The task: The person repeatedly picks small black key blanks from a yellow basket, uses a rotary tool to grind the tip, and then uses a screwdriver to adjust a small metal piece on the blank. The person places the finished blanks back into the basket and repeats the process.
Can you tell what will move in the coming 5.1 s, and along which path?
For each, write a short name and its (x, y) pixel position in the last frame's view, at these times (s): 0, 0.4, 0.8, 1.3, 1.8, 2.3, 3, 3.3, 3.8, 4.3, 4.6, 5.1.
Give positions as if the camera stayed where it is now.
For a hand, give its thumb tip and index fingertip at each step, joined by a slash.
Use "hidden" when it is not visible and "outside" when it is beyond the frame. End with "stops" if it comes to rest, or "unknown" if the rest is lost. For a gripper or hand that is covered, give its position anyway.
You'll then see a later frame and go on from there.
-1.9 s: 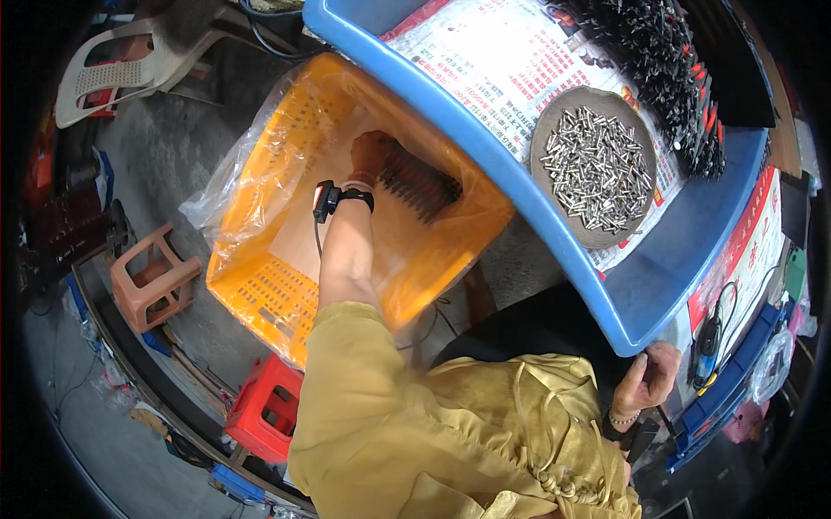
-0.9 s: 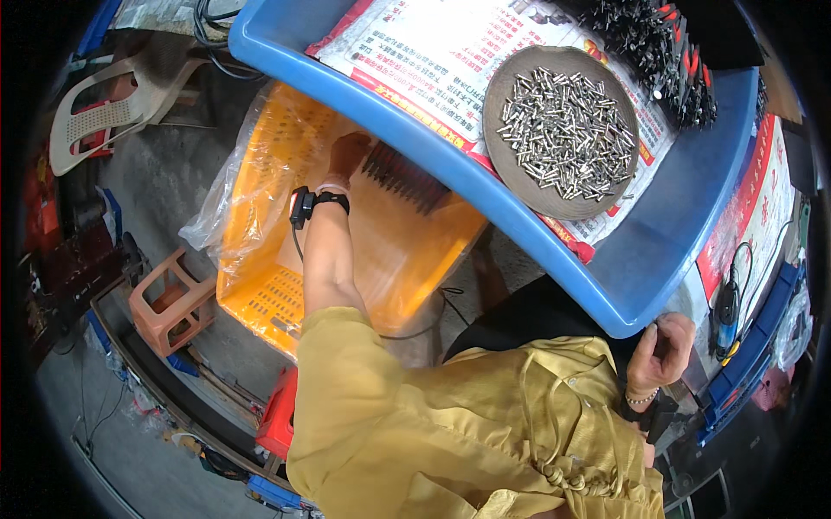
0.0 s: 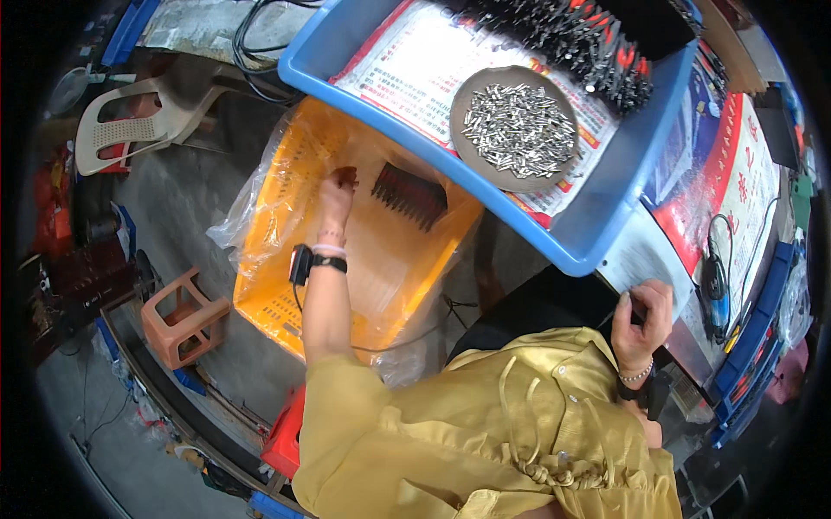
black and red drawing compass: hidden hidden hidden hidden hidden (757, 162) (646, 342) (642, 351) (636, 363) (639, 357) stops
blue and black electric screwdriver: (717, 295) (717, 295) (717, 295) (717, 295) (717, 295) (717, 295) (705, 268) (727, 295) (724, 404) (688, 375) (685, 374) (692, 349)
left hand: (348, 176)/(354, 172) (391, 244)/(402, 229) (666, 359)/(673, 348) (706, 80)/(709, 74) (678, 68)/(681, 59) (756, 176)/(754, 158) (646, 348)/(642, 342) (644, 351)/(633, 349) (649, 341)/(646, 360) (651, 333)/(648, 354) (653, 336)/(646, 358) (651, 337)/(647, 361)
right hand: (626, 293)/(635, 290) (617, 296)/(628, 291) (652, 376)/(648, 370) (685, 381)/(687, 375) (707, 361)/(713, 358) (731, 332)/(734, 327) (697, 286)/(705, 279) (706, 317)/(736, 292) (702, 403)/(723, 376) (659, 382)/(676, 348) (657, 387)/(672, 351) (669, 361)/(676, 334)

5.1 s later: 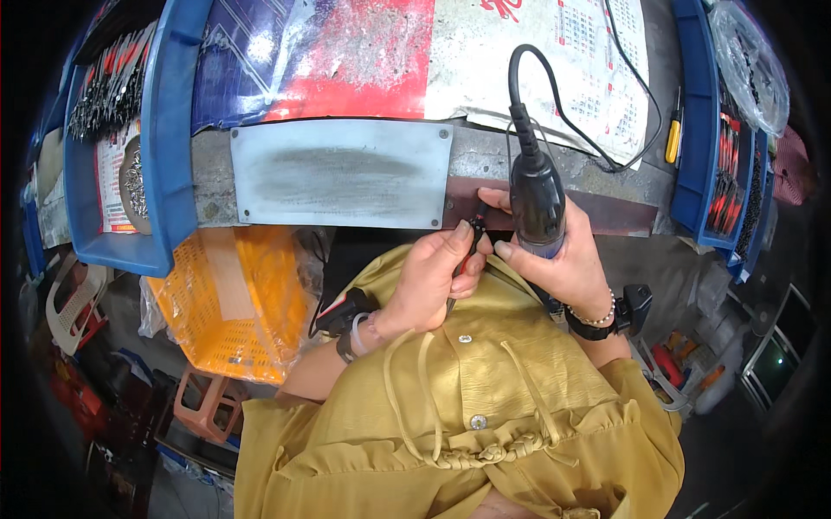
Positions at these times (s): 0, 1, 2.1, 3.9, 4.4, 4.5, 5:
black and red drawing compass: (470, 247) (481, 231) stops
blue and black electric screwdriver: (538, 210) (563, 355) (556, 377) (590, 364) (588, 361) (593, 354) (595, 352)
left hand: (461, 221)/(486, 251) (487, 244)/(500, 257) stops
right hand: (498, 245)/(504, 198) (525, 420)/(586, 373) (503, 413)/(580, 363) (543, 412)/(611, 353) (535, 407)/(594, 342) (542, 398)/(602, 335) (541, 394)/(594, 321)

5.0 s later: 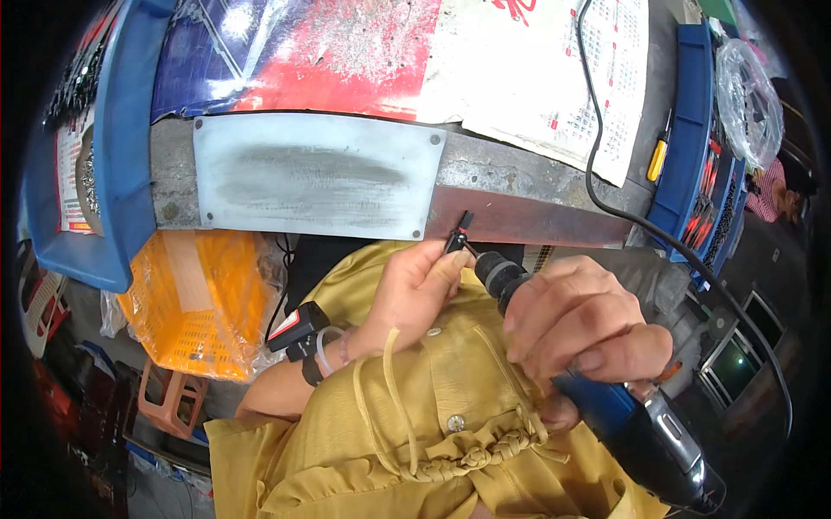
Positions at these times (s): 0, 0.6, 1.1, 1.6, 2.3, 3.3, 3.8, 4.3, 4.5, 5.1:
black and red drawing compass: (456, 240) (437, 268) (459, 241) (427, 254) (404, 244) (371, 212) (379, 223) (386, 234) (380, 226) (377, 217)
blue and black electric screwdriver: (591, 389) (536, 89) (564, 113) stops
yellow-handled screwdriver: (658, 154) (658, 154) (660, 136) (535, 287) (486, 295) (441, 261) (468, 289) (466, 289) (475, 286) (458, 267)
left hand: (465, 257)/(474, 271) (443, 273)/(472, 254) (461, 265)/(482, 245) (438, 273)/(454, 252) (417, 266)/(423, 237) (380, 224)/(374, 197) (393, 235)/(401, 226) (403, 250)/(414, 239) (396, 242)/(399, 229) (386, 229)/(384, 225)
right hand: (536, 425)/(595, 364) (515, 107)/(557, 82) (653, 147)/(661, 145) (522, 295)/(526, 249) (493, 317)/(496, 292) (435, 271)/(418, 239) (466, 309)/(476, 273) (476, 307)/(482, 289) (476, 307)/(477, 272) (462, 294)/(448, 265)

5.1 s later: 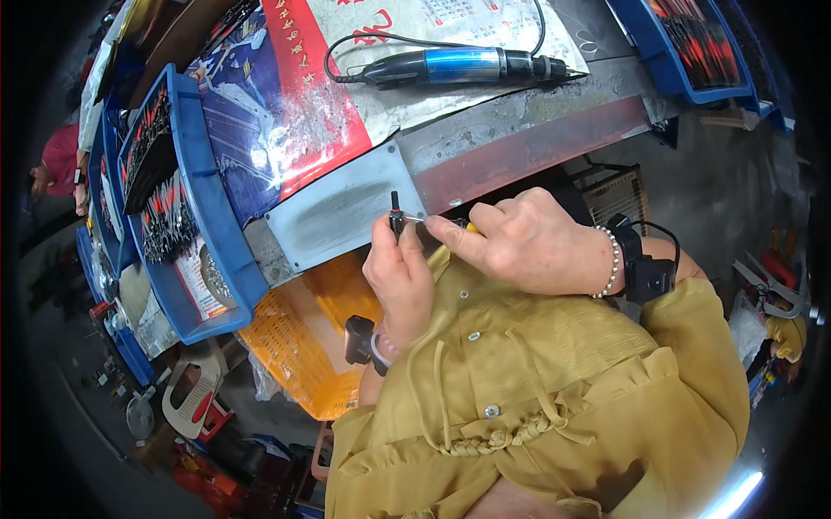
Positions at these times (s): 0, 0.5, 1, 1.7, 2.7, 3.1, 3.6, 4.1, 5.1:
black and red drawing compass: (396, 221) (392, 222) (415, 242) (460, 248) (444, 236) (441, 241) (439, 255) (430, 252) (430, 255)
yellow-handled screwdriver: (464, 226) (456, 221) (605, 46) (593, 34) stops
left hand: (405, 226)/(407, 224) (400, 222)/(398, 217) (423, 233)/(431, 207) (452, 239)/(454, 219) (432, 245)/(437, 227) (429, 250)/(432, 233) (428, 257)/(433, 241) (419, 257)/(425, 238) (421, 268)/(424, 243)
right hand: (481, 246)/(446, 226) (449, 230)/(435, 220) (606, 55)/(601, 23) (466, 278)/(469, 282) (437, 274)/(454, 280) (435, 278)/(455, 286) (437, 287)/(456, 292) (428, 286)/(441, 292) (426, 284)/(432, 291)

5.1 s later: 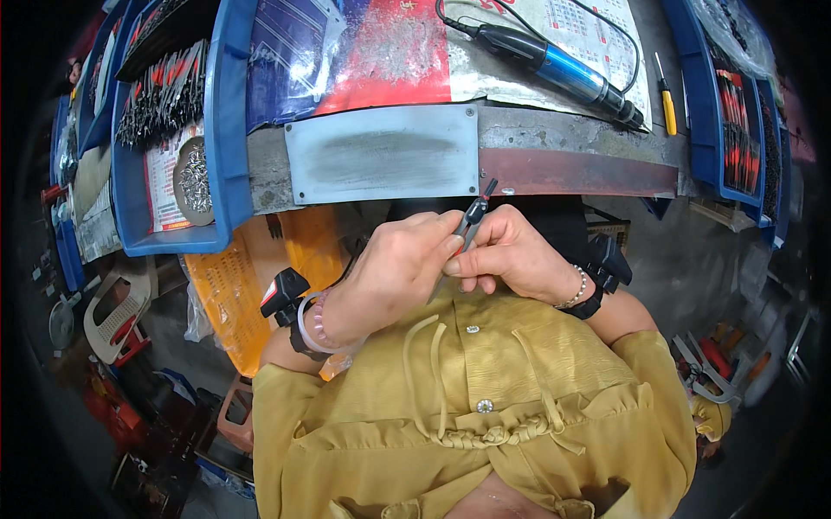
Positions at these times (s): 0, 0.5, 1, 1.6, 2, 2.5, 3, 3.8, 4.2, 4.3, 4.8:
black and red drawing compass: (465, 234) (464, 241) (456, 228) (430, 196) (443, 191) (426, 192) (430, 204) (431, 195) (422, 190) stops
yellow-handled screwdriver: (667, 104) (667, 104) (667, 104) (667, 104) (662, 90) (557, 230) (513, 243) (494, 224) (486, 211) (477, 209) (503, 230)
left hand: (451, 244)/(461, 220) (448, 255)/(455, 237) (447, 215)/(479, 215) (413, 192)/(438, 196) (435, 190)/(454, 180) (430, 195)/(453, 196) (440, 216)/(457, 211) (439, 205)/(434, 201) (431, 201)/(420, 191) stops
right hand: (452, 262)/(453, 272) (448, 278)/(453, 287) (459, 245)/(450, 254) (685, 142)/(683, 133) (660, 97)/(670, 88) (561, 238)/(549, 198) (531, 257)/(508, 222) (513, 244)/(497, 209) (489, 225)/(480, 189) (496, 237)/(483, 204) (489, 210)/(474, 213)

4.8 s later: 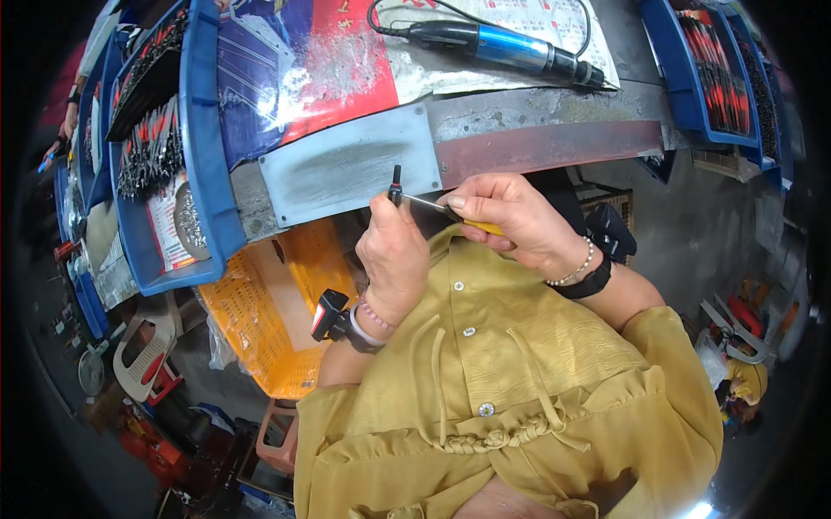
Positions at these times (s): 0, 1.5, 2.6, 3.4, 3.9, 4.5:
black and red drawing compass: (395, 196) (393, 216) (405, 217) (411, 282) (410, 230) (412, 232)
yellow-handled screwdriver: (467, 219) (421, 218) (629, 69) stops
left hand: (405, 202)/(391, 196) (408, 222)/(398, 207) (369, 188)/(415, 173) (401, 270)/(411, 230) (411, 261)/(395, 228) (412, 262)/(405, 224)
right hand: (456, 202)/(444, 208) (481, 252)/(434, 219) (620, 76)/(617, 48) (453, 233)/(432, 223) (411, 237)/(417, 227) (413, 211)/(415, 226)

